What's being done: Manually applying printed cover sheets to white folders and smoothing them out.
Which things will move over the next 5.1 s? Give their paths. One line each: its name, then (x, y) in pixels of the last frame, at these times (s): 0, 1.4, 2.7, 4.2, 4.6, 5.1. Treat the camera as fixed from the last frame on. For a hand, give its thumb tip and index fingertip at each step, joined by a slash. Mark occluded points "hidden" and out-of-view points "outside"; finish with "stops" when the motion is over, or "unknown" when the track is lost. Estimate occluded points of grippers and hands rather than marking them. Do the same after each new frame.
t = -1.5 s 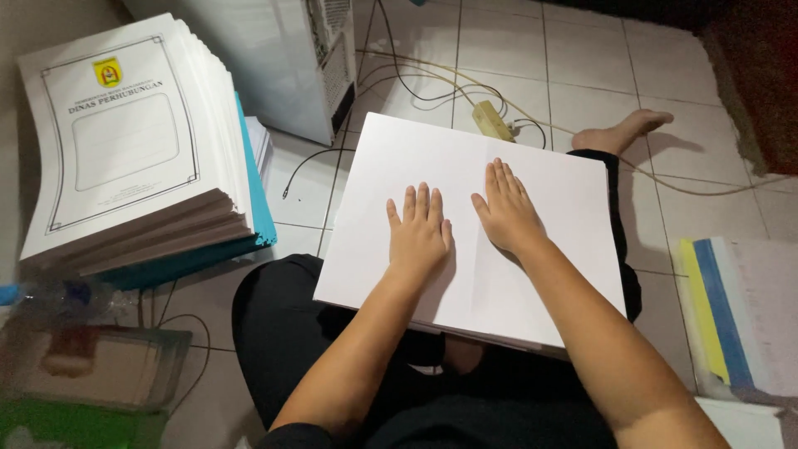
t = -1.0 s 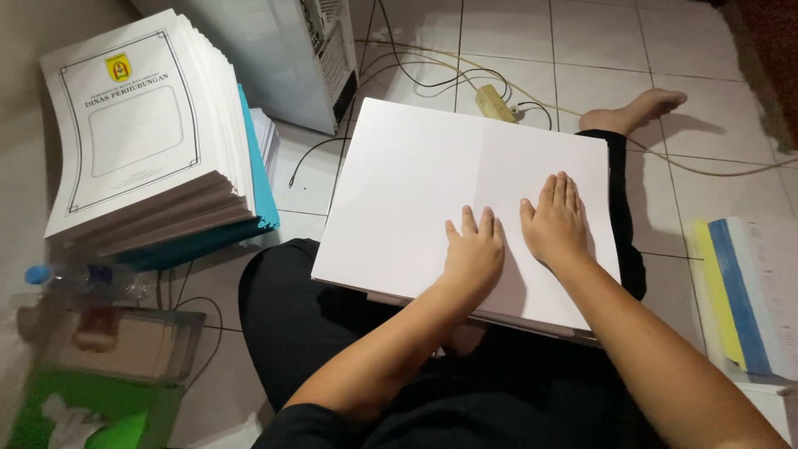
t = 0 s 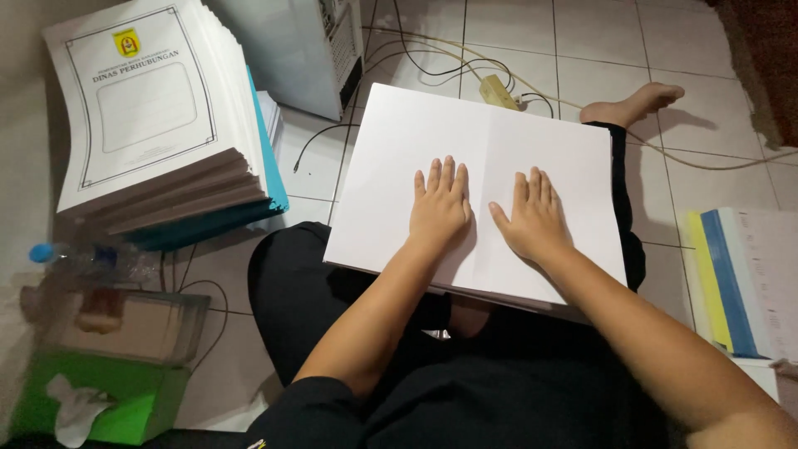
left hand: (460, 196)/(461, 166) (498, 172)/(488, 143) (468, 202)/(460, 171) (488, 207)/(468, 169) (504, 153)/(492, 124) (472, 167)/(467, 142)
right hand: (493, 202)/(521, 176) (538, 171)/(564, 149) (473, 140)/(485, 117) (521, 156)/(550, 138) (525, 188)/(542, 156) (515, 183)/(531, 155)

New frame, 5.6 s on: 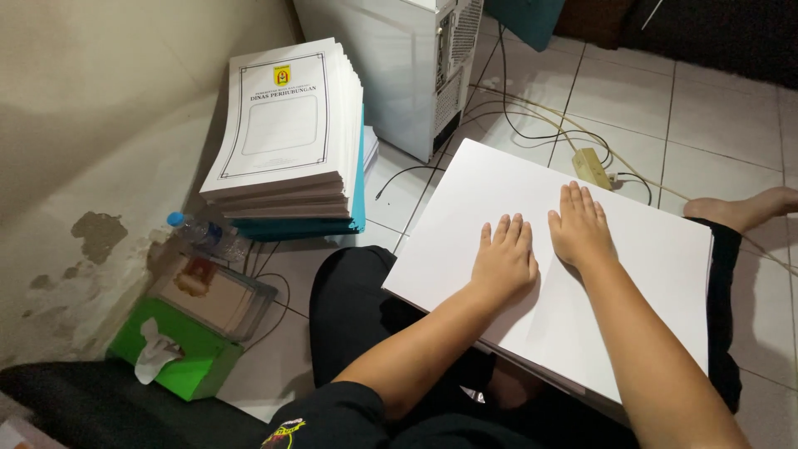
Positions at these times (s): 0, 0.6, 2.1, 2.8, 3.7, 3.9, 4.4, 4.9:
white folder with printed cover: (278, 121) (278, 121) (278, 121) (289, 129) (628, 276) (641, 293) (623, 292) (633, 299)
left hand: (529, 254)/(526, 226) (551, 259)/(531, 222) (394, 177)/(403, 159) (332, 166)/(335, 163) (590, 333)/(596, 305) (545, 263)/(547, 251) (547, 278)/(557, 250) (553, 292)/(559, 256)
right hand: (550, 211)/(565, 190) (638, 264)/(669, 243) (527, 256)/(552, 233) (506, 261)/(513, 231) (664, 332)/(676, 305) (696, 351)/(711, 331) (686, 347)/(705, 320) (693, 353)/(734, 322)

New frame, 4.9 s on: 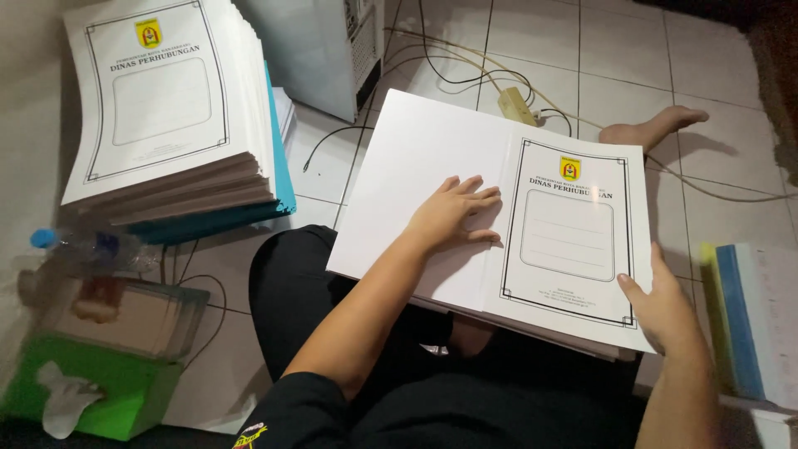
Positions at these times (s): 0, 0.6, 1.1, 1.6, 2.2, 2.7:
white folder with printed cover: (571, 237) (564, 233) (574, 226) (480, 226) (489, 232) (489, 209)
left hand: (497, 243)/(499, 205) (497, 244)/(501, 201) (502, 241)/(503, 203) (427, 172)/(443, 159) (480, 210)/(481, 185) (469, 208)/(473, 180)
right hand: (626, 277)/(655, 242) (621, 274)/(655, 242) (662, 232)/(629, 220) (478, 255)/(495, 223) (475, 262)/(489, 226) (484, 159)/(497, 133)

